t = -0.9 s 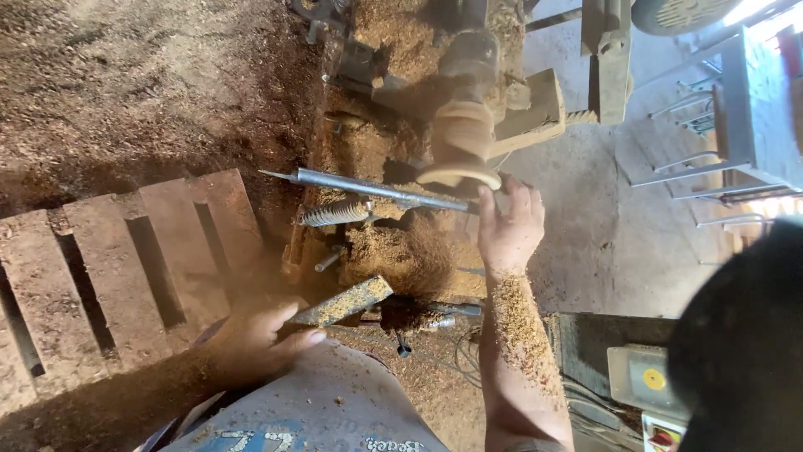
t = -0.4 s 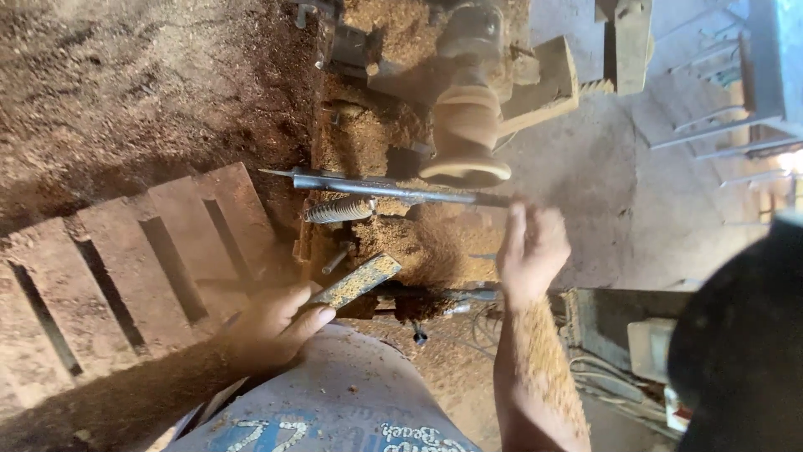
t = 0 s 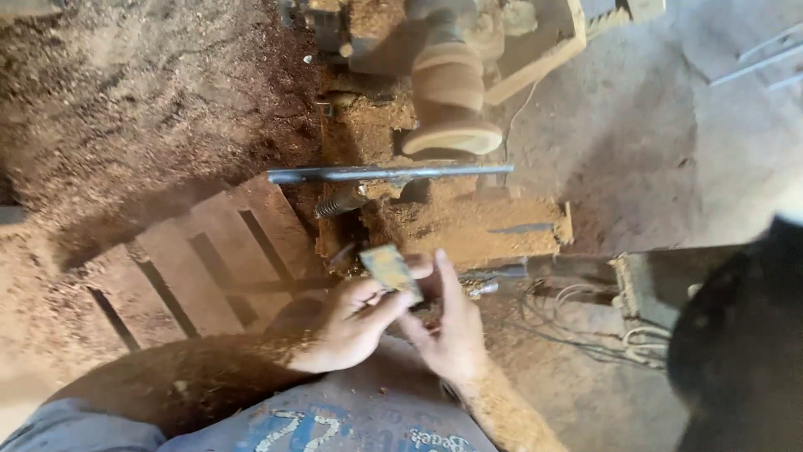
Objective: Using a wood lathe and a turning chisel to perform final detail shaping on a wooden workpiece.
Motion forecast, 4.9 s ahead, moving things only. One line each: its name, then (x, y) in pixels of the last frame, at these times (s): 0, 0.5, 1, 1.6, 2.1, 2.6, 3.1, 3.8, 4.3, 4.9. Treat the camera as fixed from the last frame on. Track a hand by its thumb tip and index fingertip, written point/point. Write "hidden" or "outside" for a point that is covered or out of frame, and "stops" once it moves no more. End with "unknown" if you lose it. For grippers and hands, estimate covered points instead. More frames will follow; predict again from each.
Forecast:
flat steel turning chisel: (399, 284) (466, 206) (465, 177) (465, 172) (462, 174) (459, 181) (457, 183) (472, 168) (472, 171) (469, 177)
left hand: (404, 295)/(427, 271) (448, 180)/(461, 208) (451, 136)/(463, 182) (438, 144)/(467, 174) (435, 151)/(460, 175) (435, 157)/(455, 186) (433, 163)/(454, 182) (447, 139)/(470, 175) (449, 146)/(468, 176) (442, 151)/(463, 187)
right hand: (396, 312)/(439, 253) (483, 255)/(477, 217) (499, 221)/(482, 180) (502, 210)/(484, 168) (490, 215)/(479, 170) (483, 222)/(477, 178) (471, 232)/(474, 184) (502, 208)/(487, 162) (501, 209)/(488, 166) (498, 219)/(483, 172)

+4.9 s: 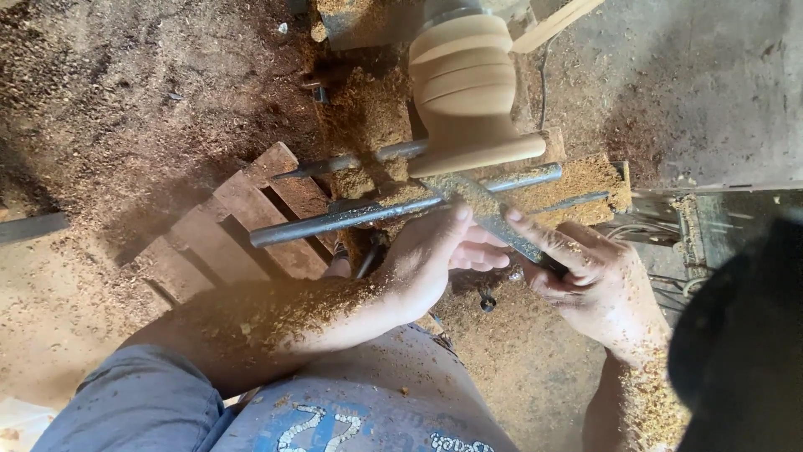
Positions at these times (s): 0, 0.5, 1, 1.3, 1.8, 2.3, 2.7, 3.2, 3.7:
flat steel turning chisel: (498, 225) (493, 231) (479, 239) (460, 249) (375, 346) (300, 434) (294, 379) (461, 283) (491, 252)
left hand: (458, 209)/(492, 237) (453, 218)/(492, 245) (447, 229)/(474, 247) (431, 234)/(453, 257) (369, 360)/(386, 348) (300, 440)/outside (245, 395)/(279, 389) (437, 264)/(448, 285) (452, 230)/(475, 253)
right hand: (540, 264)/(517, 217) (522, 271)/(512, 227) (502, 283)/(500, 242) (471, 301)/(488, 258) (390, 395)/(405, 358) outside/(320, 445) (331, 412)/(316, 391) (487, 332)/(477, 288) (527, 303)/(505, 257)

